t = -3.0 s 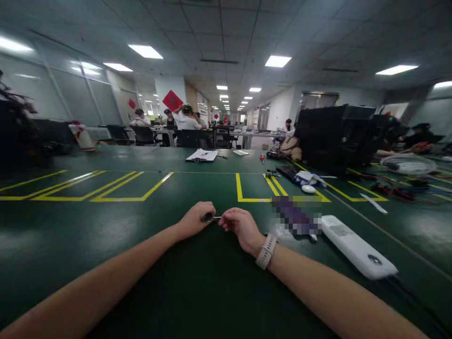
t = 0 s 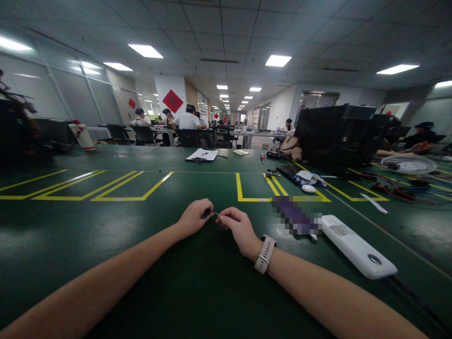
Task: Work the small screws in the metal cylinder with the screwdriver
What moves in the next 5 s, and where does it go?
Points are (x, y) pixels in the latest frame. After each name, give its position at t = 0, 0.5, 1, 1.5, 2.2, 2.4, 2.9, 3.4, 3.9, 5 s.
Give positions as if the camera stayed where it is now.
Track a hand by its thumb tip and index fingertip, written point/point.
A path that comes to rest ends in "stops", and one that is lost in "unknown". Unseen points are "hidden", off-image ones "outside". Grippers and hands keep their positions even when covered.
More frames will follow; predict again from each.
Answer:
purple-handled screwdriver: (222, 216) (222, 217) (223, 215) (223, 216) (222, 218) (222, 217) (224, 217) (225, 215) (223, 216) (233, 210)
right hand: (221, 217)/(219, 219) (223, 217)/(220, 219) (224, 215)/(223, 217) (225, 217)/(222, 218) (222, 218)/(221, 220) (222, 219)/(221, 221) (220, 219)/(218, 221) (226, 215)/(225, 217) (223, 218)/(221, 218) (233, 210)/(232, 211)

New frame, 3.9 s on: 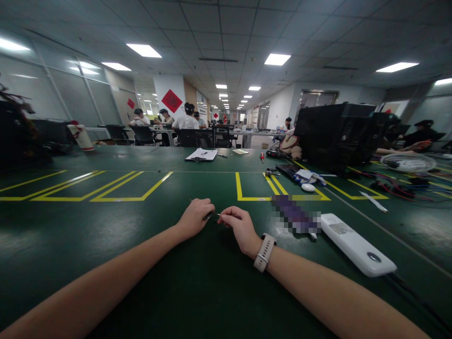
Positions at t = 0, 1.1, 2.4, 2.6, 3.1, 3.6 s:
purple-handled screwdriver: (223, 216) (232, 209) (231, 210) stops
left hand: (209, 213)/(211, 218) (207, 211)/(207, 211) (217, 219)/(218, 222) stops
right hand: (223, 217)/(221, 218) (233, 209)/(232, 211) (231, 210)/(230, 211) (230, 211)/(229, 211) stops

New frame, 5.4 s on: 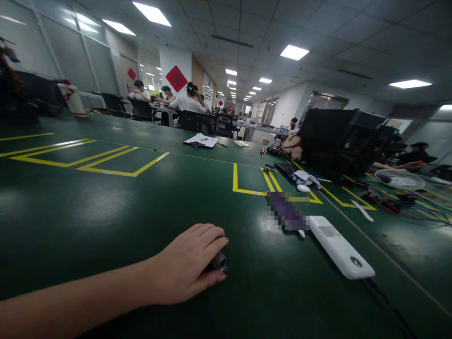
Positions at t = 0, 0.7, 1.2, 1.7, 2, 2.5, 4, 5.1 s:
small metal cylinder: (219, 262) (215, 259) (213, 195) (208, 201) (211, 208) (214, 216) (217, 229) (213, 221)
purple-handled screwdriver: hidden hidden (264, 231) (248, 241) (246, 241) (243, 244) (233, 278) (249, 245)
left hand: (221, 276)/(232, 249) (214, 272)/(219, 258) (220, 202)/(219, 199) (211, 207)/(213, 194) (213, 211)/(216, 198) (217, 219)/(221, 205) (224, 231)/(226, 218) (217, 221)/(218, 211)

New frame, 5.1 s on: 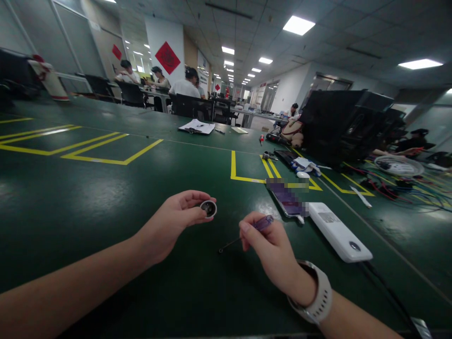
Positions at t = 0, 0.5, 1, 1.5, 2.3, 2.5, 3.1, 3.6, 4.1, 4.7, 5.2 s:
small metal cylinder: (208, 209) (209, 209) (212, 214) (212, 220) (210, 218) stops
purple-handled screwdriver: (247, 234) (243, 233) (244, 235) (239, 249) (226, 261) (228, 259) (230, 256) (265, 227) (248, 229) stops
left hand: (213, 209)/(213, 199) (215, 210)/(216, 200) (216, 215)/(220, 203) (219, 218)/(222, 208) (215, 215)/(224, 207) (214, 214)/(222, 206) (216, 215)/(222, 206) (213, 213)/(219, 206) stops
right hand: (241, 222)/(241, 240) (235, 223)/(237, 239) (242, 238)/(235, 244) (232, 254)/(224, 253) (218, 264)/(215, 264) (219, 265)/(216, 263) (224, 264)/(218, 260) (254, 221)/(251, 237) (242, 219)/(241, 234) (240, 221)/(241, 237) (244, 221)/(244, 237)

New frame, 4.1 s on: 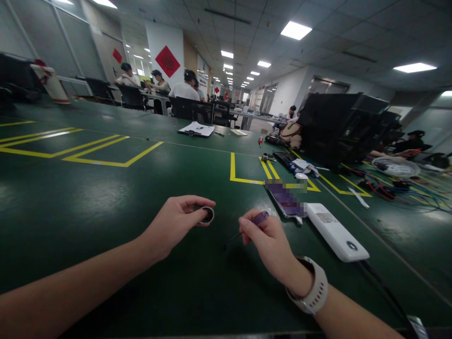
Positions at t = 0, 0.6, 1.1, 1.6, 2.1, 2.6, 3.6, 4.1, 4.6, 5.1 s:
small metal cylinder: (206, 216) (206, 216) (206, 217) (207, 219) (213, 224) (225, 240) (215, 215) (219, 221) (217, 224) (216, 224)
purple-handled screwdriver: (247, 229) (247, 229) (249, 230) (246, 230) (245, 230) (249, 226) (259, 226) (247, 240) (241, 255) (240, 256)
left hand: (212, 211)/(217, 204) (213, 212)/(218, 205) (213, 212)/(218, 206) (214, 214)/(218, 207) (220, 222)/(225, 212) (230, 245)/(236, 233) (216, 216)/(218, 203) (221, 222)/(219, 214) (221, 224)/(215, 220) (219, 222)/(215, 219)
right hand: (240, 219)/(240, 234) (239, 221)/(240, 236) (242, 221)/(243, 237) (240, 220)/(240, 235) (237, 222)/(239, 239) (240, 220)/(241, 235) (257, 222)/(250, 234) (241, 244)/(238, 249) (235, 261)/(228, 262) (233, 261)/(226, 262)

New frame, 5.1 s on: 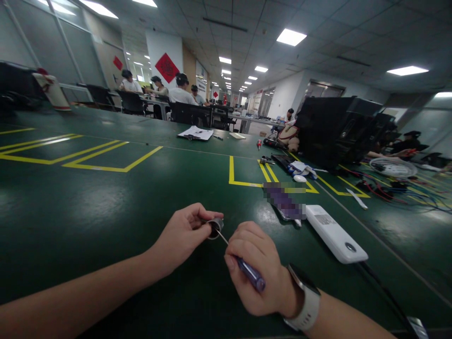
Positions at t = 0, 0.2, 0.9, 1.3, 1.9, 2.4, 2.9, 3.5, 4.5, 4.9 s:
small metal cylinder: (215, 228) (214, 226) (201, 202) (196, 186) (191, 186) (194, 193) (191, 190) stops
purple-handled screwdriver: (238, 259) (234, 255) (242, 231) (227, 194) (214, 192) stops
left hand: (218, 226)/(213, 222) (218, 225)/(212, 221) (207, 213)/(211, 192) (203, 193)/(199, 184) (200, 191)/(196, 189) (198, 193)/(196, 193) stops
right hand: (231, 264)/(224, 265) (231, 263)/(222, 263) (235, 232)/(232, 239) (222, 191)/(222, 196) (210, 188)/(206, 192) (205, 197)/(201, 198) (212, 193)/(209, 193) stops

